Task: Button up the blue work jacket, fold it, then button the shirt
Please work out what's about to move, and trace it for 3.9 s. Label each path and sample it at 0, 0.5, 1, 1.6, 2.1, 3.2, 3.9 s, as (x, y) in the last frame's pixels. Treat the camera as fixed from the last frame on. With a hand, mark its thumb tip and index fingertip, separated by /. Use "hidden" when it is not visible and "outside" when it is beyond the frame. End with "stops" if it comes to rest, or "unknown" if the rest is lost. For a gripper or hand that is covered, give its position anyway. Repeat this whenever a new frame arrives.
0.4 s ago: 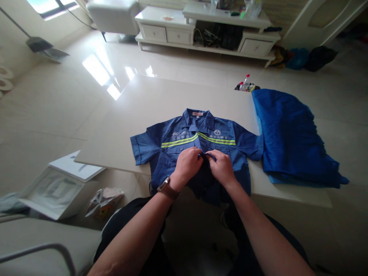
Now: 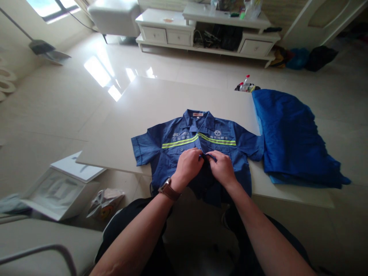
left hand: (200, 157)/(201, 159) (200, 158)/(201, 159) (200, 158)/(201, 159) (199, 157)/(201, 159) (199, 157)/(201, 160) (202, 162)/(207, 163) (201, 172)/(204, 174)

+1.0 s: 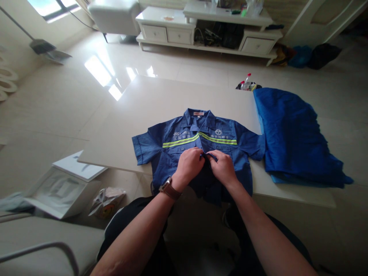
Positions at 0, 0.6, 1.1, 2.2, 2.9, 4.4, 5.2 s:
blue short-sleeved work jacket with yellow stripe: (200, 153) (200, 153) (200, 153) (203, 155) (201, 159) (198, 162) (198, 163)
left hand: (201, 157)/(202, 158) (200, 156)/(202, 158) (200, 156)/(202, 159) (203, 161)/(208, 162) (201, 171)/(205, 173) (194, 154)/(198, 153) (195, 155)/(200, 153)

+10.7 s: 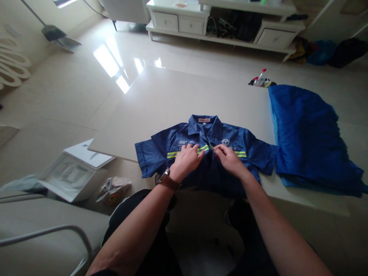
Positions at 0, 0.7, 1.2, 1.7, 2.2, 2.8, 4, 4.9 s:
blue short-sleeved work jacket with yellow stripe: (206, 163) (203, 142) (203, 125) (204, 122) (206, 129) stops
left hand: (204, 152)/(201, 148) (196, 125)/(194, 116) (199, 103)/(197, 96) (194, 111)/(192, 101) (199, 168)/(198, 164) (200, 169)/(203, 166) (210, 173)/(209, 172) (212, 165)/(214, 165)
right hand: (216, 148)/(214, 152) (212, 135)/(215, 125) (212, 112)/(215, 103) (216, 113)/(217, 104) (220, 181)/(215, 171) (216, 169)/(212, 167) (232, 164)/(231, 166) (221, 163)/(219, 165)

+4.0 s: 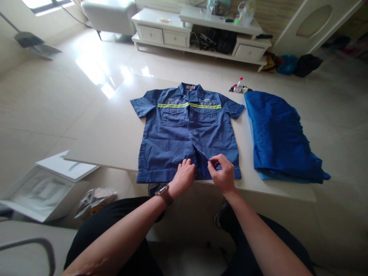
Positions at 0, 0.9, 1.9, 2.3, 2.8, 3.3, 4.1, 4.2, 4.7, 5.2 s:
left hand: (195, 173)/(194, 172) (195, 165)/(197, 165) (193, 165)/(197, 163) (193, 165)/(196, 162) (199, 164)/(196, 162) (198, 163)/(196, 161) (200, 161)/(194, 170) stops
right hand: (211, 162)/(210, 164) (202, 163)/(201, 164) (201, 163)/(199, 164) (200, 164)/(199, 164) (201, 166)/(198, 166) (200, 165)/(198, 166) (202, 163)/(201, 168) (202, 163)/(200, 168) (200, 163)/(200, 167) (201, 161)/(202, 165)

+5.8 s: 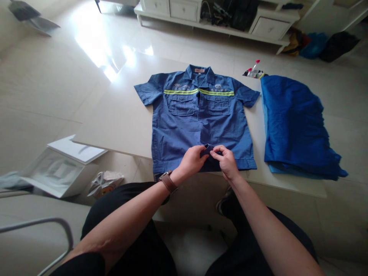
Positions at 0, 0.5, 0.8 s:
left hand: (208, 155)/(206, 156) (205, 152)/(204, 151) (217, 158)/(214, 163)

